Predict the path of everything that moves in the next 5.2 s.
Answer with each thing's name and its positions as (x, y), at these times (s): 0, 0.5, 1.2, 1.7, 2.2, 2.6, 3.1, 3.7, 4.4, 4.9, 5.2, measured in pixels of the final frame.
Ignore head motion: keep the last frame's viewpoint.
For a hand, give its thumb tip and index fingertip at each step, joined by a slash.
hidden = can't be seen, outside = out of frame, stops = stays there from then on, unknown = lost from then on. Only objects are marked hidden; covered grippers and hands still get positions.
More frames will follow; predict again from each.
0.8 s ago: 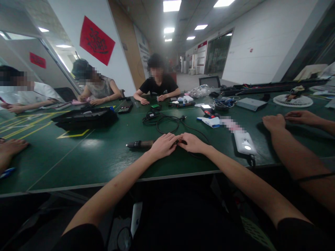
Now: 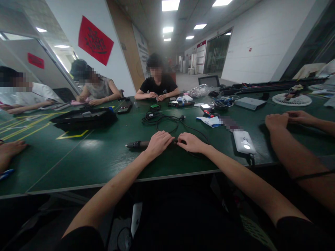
left hand: (173, 138)/(170, 141) (173, 145)/(178, 142) (175, 143)/(178, 139) (175, 145)/(180, 138) (174, 144)/(181, 136) stops

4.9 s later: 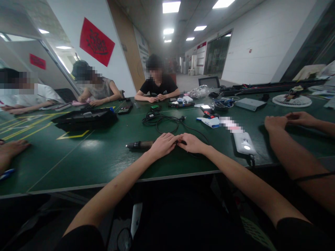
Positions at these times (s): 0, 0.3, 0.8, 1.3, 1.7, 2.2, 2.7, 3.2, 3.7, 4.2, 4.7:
left hand: (175, 144)/(182, 135) (175, 144)/(183, 135) (174, 145)/(183, 135) (175, 145)/(182, 135) (175, 145)/(183, 136) (175, 144)/(182, 135) (174, 145)/(183, 136) (175, 144)/(182, 134) (175, 145)/(182, 135) (176, 142)/(176, 141) (172, 137)/(171, 140)

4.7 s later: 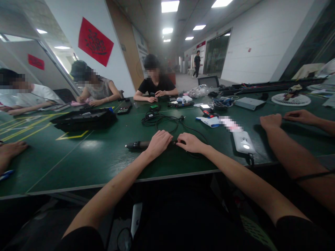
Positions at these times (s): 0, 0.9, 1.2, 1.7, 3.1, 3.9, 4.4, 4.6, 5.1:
left hand: (172, 137)/(171, 140) (174, 145)/(175, 141) (174, 144)/(173, 142) (174, 144)/(173, 142) (173, 145)/(174, 142) (174, 144)/(173, 142) (174, 144)/(179, 141) (174, 144)/(179, 139) (174, 145)/(181, 136)

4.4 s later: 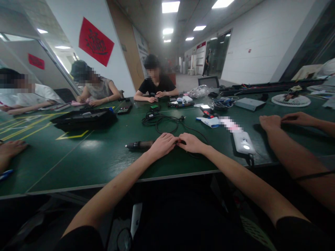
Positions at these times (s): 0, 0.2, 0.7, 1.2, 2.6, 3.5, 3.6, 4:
left hand: (175, 145)/(179, 141) (174, 144)/(179, 139) (174, 145)/(181, 136) stops

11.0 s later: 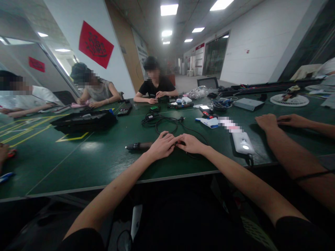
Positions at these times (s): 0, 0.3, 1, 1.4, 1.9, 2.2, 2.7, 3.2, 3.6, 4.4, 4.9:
corded electric screwdriver: (147, 146) (147, 146) (148, 146) (148, 147) (147, 147) (148, 146) (148, 146) (148, 146) (147, 147) (84, 155) (79, 158)
left hand: (174, 145)/(183, 135) (174, 145)/(182, 135) (173, 145)/(183, 135) (174, 145)/(182, 135) (174, 145)/(182, 135) (174, 145)/(182, 135) (175, 145)/(182, 135) (175, 144)/(176, 141) (175, 145)/(175, 144) (115, 136)/(112, 136) (110, 137)/(106, 138)

